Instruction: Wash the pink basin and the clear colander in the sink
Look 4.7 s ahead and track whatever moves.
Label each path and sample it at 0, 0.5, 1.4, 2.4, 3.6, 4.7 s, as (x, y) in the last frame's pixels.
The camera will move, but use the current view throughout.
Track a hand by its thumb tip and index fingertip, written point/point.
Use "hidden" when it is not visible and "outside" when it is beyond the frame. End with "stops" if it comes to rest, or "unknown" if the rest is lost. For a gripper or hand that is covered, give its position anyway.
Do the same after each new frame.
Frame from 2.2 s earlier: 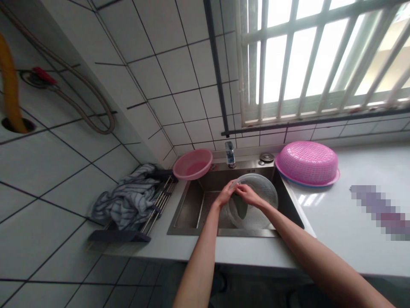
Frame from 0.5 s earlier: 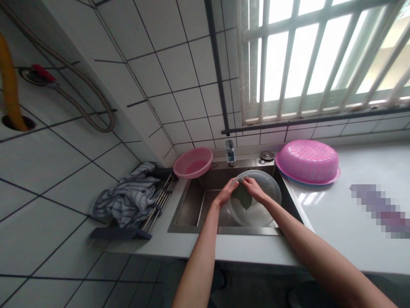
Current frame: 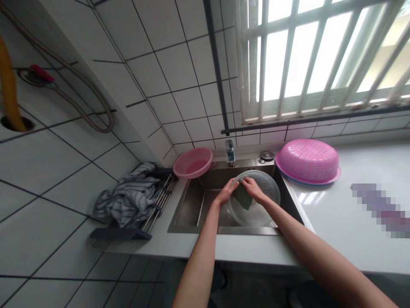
green scouring pad: (242, 196) (241, 195) (243, 206) (242, 195) (241, 202) (241, 200)
right hand: (239, 180)/(239, 185) (241, 179)/(239, 183) (233, 193)/(233, 196) (236, 187)/(235, 190) (234, 187)/(233, 190) (238, 184)/(237, 187)

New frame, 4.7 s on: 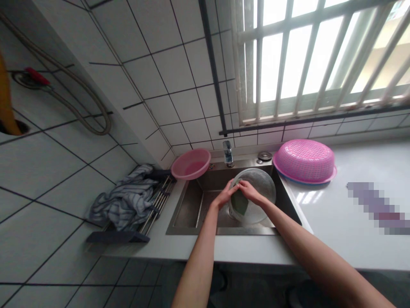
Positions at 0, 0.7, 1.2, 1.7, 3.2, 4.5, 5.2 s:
green scouring pad: (240, 201) (244, 189) (244, 187) (244, 189) (246, 188) (240, 196) (240, 203)
right hand: (237, 185)/(236, 188) (241, 179)/(240, 184) (245, 176)/(243, 180) (245, 178)/(244, 182) (248, 176)/(247, 180) (234, 189)/(235, 192) (235, 189)/(235, 191)

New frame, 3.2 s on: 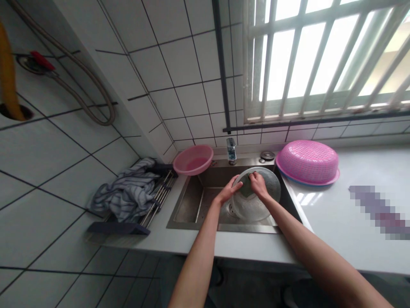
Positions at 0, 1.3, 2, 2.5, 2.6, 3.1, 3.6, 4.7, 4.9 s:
green scouring pad: (247, 186) (241, 194) (241, 201) (242, 201) (244, 196) (241, 203) (242, 202) (243, 194) (244, 190)
right hand: (250, 174)/(249, 178) (236, 186)/(236, 189) (237, 186)/(236, 189) (234, 193)/(234, 194) (240, 183)/(240, 187) (239, 186)/(236, 188) (237, 187)/(236, 189) (242, 179)/(241, 183) (240, 181)/(240, 185)

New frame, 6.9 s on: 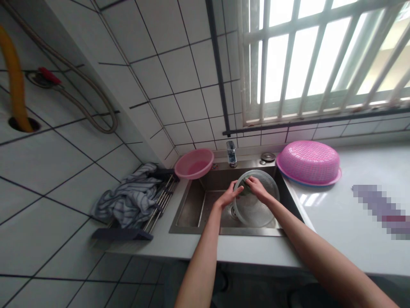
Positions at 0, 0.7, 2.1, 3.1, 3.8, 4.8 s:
green scouring pad: (246, 189) (242, 203) (245, 189) (246, 192) (242, 200) (244, 190)
right hand: (244, 180)/(244, 184) (236, 192)/(236, 195) (243, 181)/(243, 186) (245, 181)/(242, 183) (237, 190)/(236, 194) (243, 182)/(242, 185)

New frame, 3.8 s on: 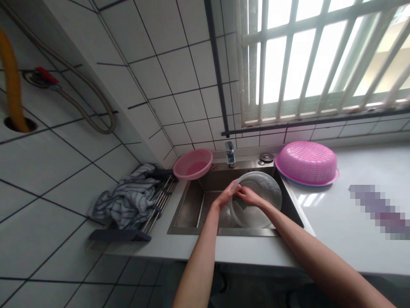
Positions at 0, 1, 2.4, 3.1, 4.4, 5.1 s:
green scouring pad: (240, 201) (242, 191) (248, 188) (243, 191) (243, 200) (247, 185)
right hand: (235, 191)/(235, 194) (241, 183)/(240, 186) (250, 174)/(251, 180) (238, 187)/(238, 190) (242, 183)/(240, 186) (246, 177)/(245, 181)

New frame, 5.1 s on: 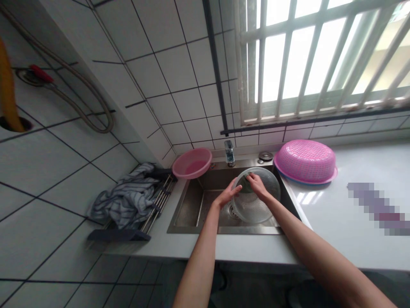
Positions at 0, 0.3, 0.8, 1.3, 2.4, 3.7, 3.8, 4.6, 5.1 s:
green scouring pad: (246, 184) (241, 201) (243, 196) (244, 197) (248, 185) (238, 206) (241, 205) (243, 188) (244, 191)
right hand: (245, 176)/(244, 180) (239, 184)/(239, 187) (242, 180)/(241, 183) (243, 180)/(241, 183) (253, 173)/(251, 177) (235, 198)/(236, 201) (238, 190)/(237, 192) (241, 182)/(240, 186) (242, 183)/(241, 186)

